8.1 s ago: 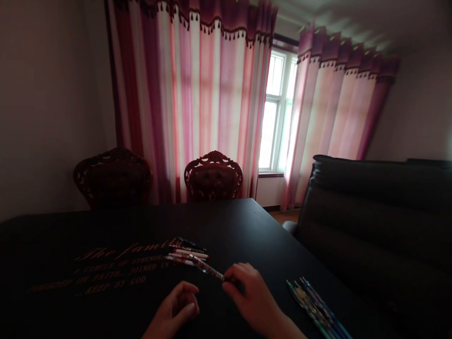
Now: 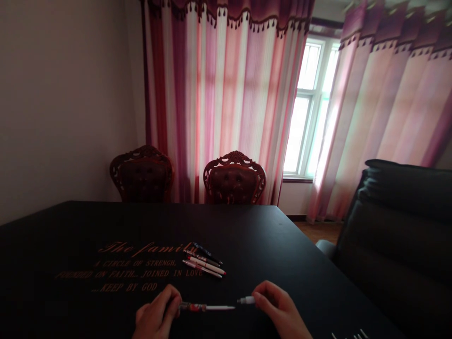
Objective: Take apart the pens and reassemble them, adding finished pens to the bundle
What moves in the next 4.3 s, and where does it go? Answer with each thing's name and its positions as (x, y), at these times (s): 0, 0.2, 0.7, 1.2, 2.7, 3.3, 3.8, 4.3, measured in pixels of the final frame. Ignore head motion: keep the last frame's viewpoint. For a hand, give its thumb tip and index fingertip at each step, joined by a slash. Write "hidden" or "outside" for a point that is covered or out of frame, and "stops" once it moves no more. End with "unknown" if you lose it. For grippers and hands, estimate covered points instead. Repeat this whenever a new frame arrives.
patterned pen barrel: (193, 307) (191, 309) (199, 316) (190, 302) (181, 314) (177, 314) (176, 312) hidden
white pen refill: (220, 308) (215, 317) (223, 327) outside outside stops
grey pen grip section: (246, 300) (251, 308) (243, 324) (249, 323) (248, 322) (255, 321) (258, 324) (253, 321)
left hand: (180, 297)/(179, 310) (178, 295)/(177, 308) (185, 303)/(184, 313) (176, 300)/(179, 297) outside/(225, 316) outside/(227, 329) outside outside
right hand: (253, 292)/(254, 303) (258, 299)/(257, 304) (237, 336)/(234, 329) (243, 333)/(243, 331) (252, 326)/(238, 316) (260, 322)/(254, 320) (272, 333)/(258, 328) (257, 327)/(249, 321)

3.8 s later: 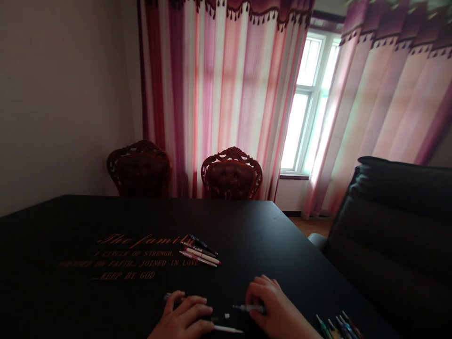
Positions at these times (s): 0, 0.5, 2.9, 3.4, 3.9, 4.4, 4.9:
patterned pen barrel: (172, 298) hidden (180, 303) (180, 303) (180, 303) (185, 301) (188, 302)
white pen refill: (223, 329) (223, 329) (223, 329) (223, 329) (223, 329) (223, 329) (193, 304)
grey pen grip section: (249, 308) (245, 305) (253, 306) (259, 292) (252, 295) (245, 298) (237, 302)
left hand: outside/(214, 329) (189, 337)/outside unknown
right hand: (261, 315)/(248, 311) (248, 311)/(241, 305) (250, 288)/(250, 297) (250, 287)/(250, 297) (251, 288)/(250, 295) (253, 294)/(247, 296) (236, 301)/(231, 303)

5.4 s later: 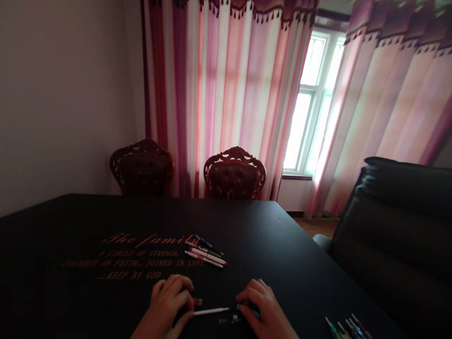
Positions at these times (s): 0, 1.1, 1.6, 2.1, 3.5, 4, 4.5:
patterned pen barrel: (196, 302) (188, 290) (187, 286) (186, 285) hidden (185, 288) (188, 286)
grey pen grip section: (245, 306) (245, 309) (246, 310) (249, 302) (249, 298) stops
left hand: (189, 312)/(193, 317) (186, 296)/(186, 296) (187, 292)/(188, 293) (185, 292)/(189, 292) unknown
right hand: (244, 308)/(238, 307) (251, 311)/(241, 305) (257, 317)/(246, 311) (257, 307)/(249, 305) (257, 304)/(249, 300) stops

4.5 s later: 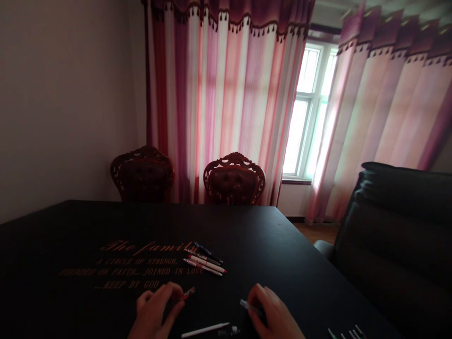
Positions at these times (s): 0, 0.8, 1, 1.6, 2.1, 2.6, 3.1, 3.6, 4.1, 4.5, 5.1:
patterned pen barrel: (186, 295) (187, 298) (188, 295) (198, 315) (204, 333) (203, 336) (199, 329) outside outside stops
white pen refill: (206, 330) (206, 330) (206, 330) (206, 330) (206, 330) (206, 330) (206, 330) (206, 330) (211, 337) stops
left hand: (183, 303)/(183, 303) (185, 304)/(182, 306) (186, 303)/(184, 305) (192, 320)/(194, 321) (192, 335)/outside (190, 332)/outside (189, 330)/outside outside outside (196, 333)/(196, 329) (194, 331)/(194, 330)
right hand: (257, 313)/(250, 311) (255, 309)/(250, 311) (255, 310)/(251, 312) (252, 304)/(249, 311) (252, 304)/(250, 314) (251, 304)/(250, 313) (251, 304)/(250, 313) (253, 305)/(250, 312) (254, 313)/(246, 314) (250, 310)/(246, 312) (247, 320)/(242, 298)

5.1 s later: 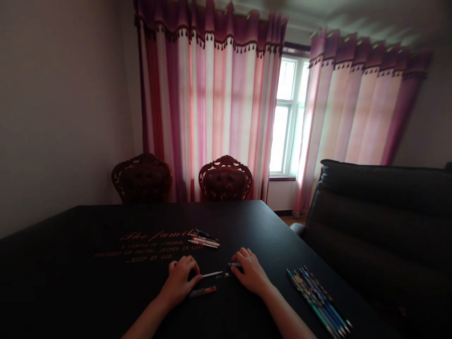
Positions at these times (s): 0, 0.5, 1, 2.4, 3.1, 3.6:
white pen refill: (209, 274) (209, 275) (210, 274) (206, 263) stops
grey pen grip section: (235, 265) (234, 265) (236, 266) (233, 261) (231, 255) (230, 260)
left hand: (200, 277)/(200, 277) (200, 277)/(199, 276) (200, 277)/(199, 277) (196, 266)/(195, 272) stops
right hand: (234, 268)/(231, 258) (235, 259)/(235, 264) (241, 251)/(241, 259) (234, 262)/(234, 265) (231, 254)/(231, 258) (233, 258)/(231, 259)

